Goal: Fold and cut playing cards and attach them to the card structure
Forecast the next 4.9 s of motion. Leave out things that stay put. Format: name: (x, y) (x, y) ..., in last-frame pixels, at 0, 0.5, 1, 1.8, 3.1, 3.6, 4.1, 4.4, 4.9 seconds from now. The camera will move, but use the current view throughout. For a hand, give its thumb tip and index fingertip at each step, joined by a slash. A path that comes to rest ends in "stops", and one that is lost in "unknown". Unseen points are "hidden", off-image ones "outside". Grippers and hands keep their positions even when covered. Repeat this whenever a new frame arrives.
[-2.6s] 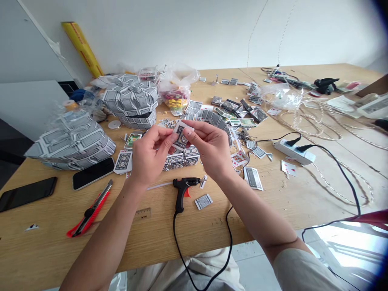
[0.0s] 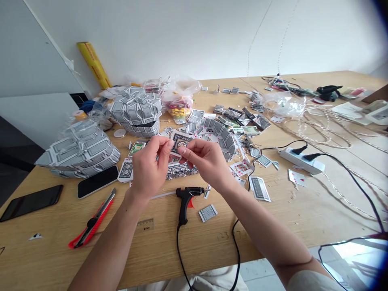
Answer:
left hand: (172, 143)/(171, 148) (174, 144)/(170, 145) (175, 145)/(172, 148) (176, 147)/(175, 150) (176, 145)/(171, 147) (173, 142)/(170, 146) (179, 146)/(175, 151) stops
right hand: (173, 151)/(183, 158) (180, 141)/(185, 145) (182, 139)/(184, 147) (187, 139)/(188, 147) (176, 149)/(189, 161) (175, 151)/(184, 165) (189, 136)/(193, 157) (192, 135)/(195, 157) (188, 136)/(188, 144)

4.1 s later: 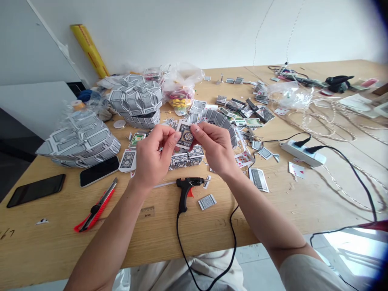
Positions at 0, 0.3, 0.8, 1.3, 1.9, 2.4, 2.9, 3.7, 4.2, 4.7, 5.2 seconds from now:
playing card piece with ornate black back: (186, 136) (187, 136) (186, 136) (181, 128) (183, 131) (180, 148) (180, 148) (179, 148) (168, 139) (161, 137) (173, 164)
left hand: (180, 134)/(176, 139) (180, 134)/(176, 140) (179, 135)/(178, 137) (173, 133)/(174, 133) (177, 141)/(175, 122) (177, 147)/(177, 147) (176, 147)/(176, 147) (175, 147)/(176, 147) (163, 137)/(165, 138) (154, 133)/(159, 133) (175, 155)/(176, 158)
right hand: (191, 123)/(194, 146) (194, 122)/(197, 146) (189, 124)/(189, 133) (192, 122)/(185, 124) (188, 136)/(187, 126) (189, 145)/(181, 145) (190, 146)/(181, 145) (188, 146)/(180, 144) (187, 150)/(180, 140) (194, 143)/(190, 143) (199, 145)/(193, 146)

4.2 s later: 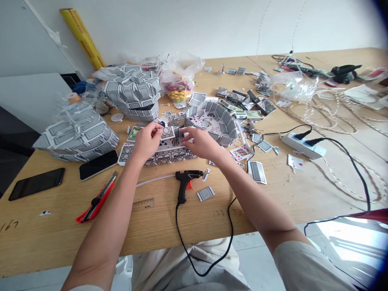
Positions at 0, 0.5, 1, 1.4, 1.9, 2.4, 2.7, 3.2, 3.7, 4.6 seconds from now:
playing card piece with ornate black back: (167, 132) (160, 130) (172, 157) (167, 176) stops
playing card piece with grey grid back: (206, 194) (206, 194) (206, 194) (206, 194) (204, 194) (192, 170) (178, 143) (180, 144) stops
left hand: (161, 130)/(164, 131) (152, 125)/(157, 126) (173, 148)/(175, 151) (168, 169)/(170, 173) (175, 146)/(176, 147) (191, 149)/(188, 152) (178, 139)/(180, 139) (178, 141)/(179, 140) (179, 144)/(180, 142) (181, 145)/(179, 143)
right hand: (186, 143)/(178, 133) (193, 136)/(189, 135) (198, 137)/(192, 139) (205, 170)/(203, 172) (212, 195)/(208, 198) (194, 169)/(194, 170) (180, 142)/(183, 139) (191, 142)/(189, 143) (191, 149)/(192, 147) (191, 150)/(191, 147)

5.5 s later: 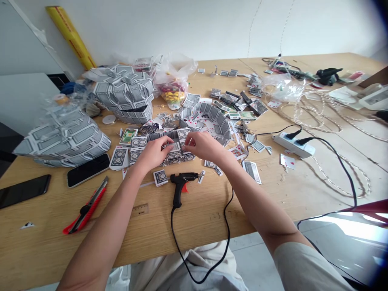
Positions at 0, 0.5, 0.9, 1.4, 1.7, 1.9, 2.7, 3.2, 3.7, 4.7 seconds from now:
left hand: (173, 146)/(174, 144) (169, 144)/(173, 144) (166, 141)/(171, 141) (170, 140)/(164, 140) (170, 140)/(167, 142) (171, 142)/(171, 142) (178, 157)/(177, 147) stops
right hand: (185, 148)/(185, 148) (189, 141)/(185, 143) (191, 141)/(182, 141) (189, 142)/(182, 142) (187, 144)/(180, 145) (184, 151)/(180, 147) (179, 155)/(178, 145) (183, 156)/(181, 146) (188, 156)/(183, 145) (189, 153)/(186, 144)

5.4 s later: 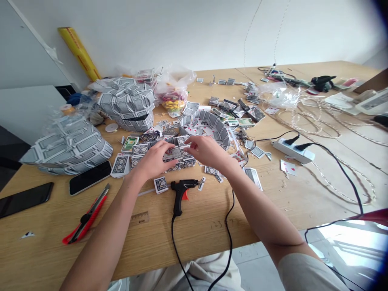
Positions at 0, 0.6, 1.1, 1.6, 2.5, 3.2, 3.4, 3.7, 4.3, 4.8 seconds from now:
playing card piece with ornate black back: (161, 185) (161, 185) (161, 185) (161, 185) (161, 185) (161, 185) (161, 185) (161, 185) (161, 175) (168, 144)
left hand: (178, 160)/(176, 149) (179, 155)/(178, 140) (179, 155)/(178, 140) (180, 155)/(178, 141) (180, 156)/(179, 142) (173, 162)/(171, 165) (172, 162)/(170, 168) (165, 155)/(164, 162) (163, 153)/(162, 160) (165, 143)/(169, 138)
right hand: (186, 149)/(184, 146) (179, 148)/(177, 144) (180, 147)/(177, 144) (182, 144)/(178, 145) (180, 147)/(179, 146) (214, 151)/(208, 153) (210, 153)/(206, 156) (171, 196)/(171, 199) (166, 187)/(164, 187) (175, 154)/(169, 146)

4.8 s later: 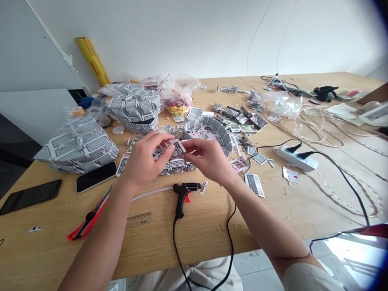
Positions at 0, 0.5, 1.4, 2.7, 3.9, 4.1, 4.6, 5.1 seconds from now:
left hand: (172, 146)/(175, 141) (173, 149)/(177, 138) (186, 164)/(183, 142) (180, 146)/(180, 154) (182, 147)/(180, 158) (181, 145)/(179, 158) (180, 142)/(176, 149) (180, 143)/(176, 149)
right hand: (180, 157)/(175, 149) (177, 154)/(181, 153) (181, 144)/(187, 139) (180, 151)/(182, 145) (181, 154)/(186, 153) (180, 153)/(186, 152) (179, 153)/(182, 151) (184, 146)/(188, 144)

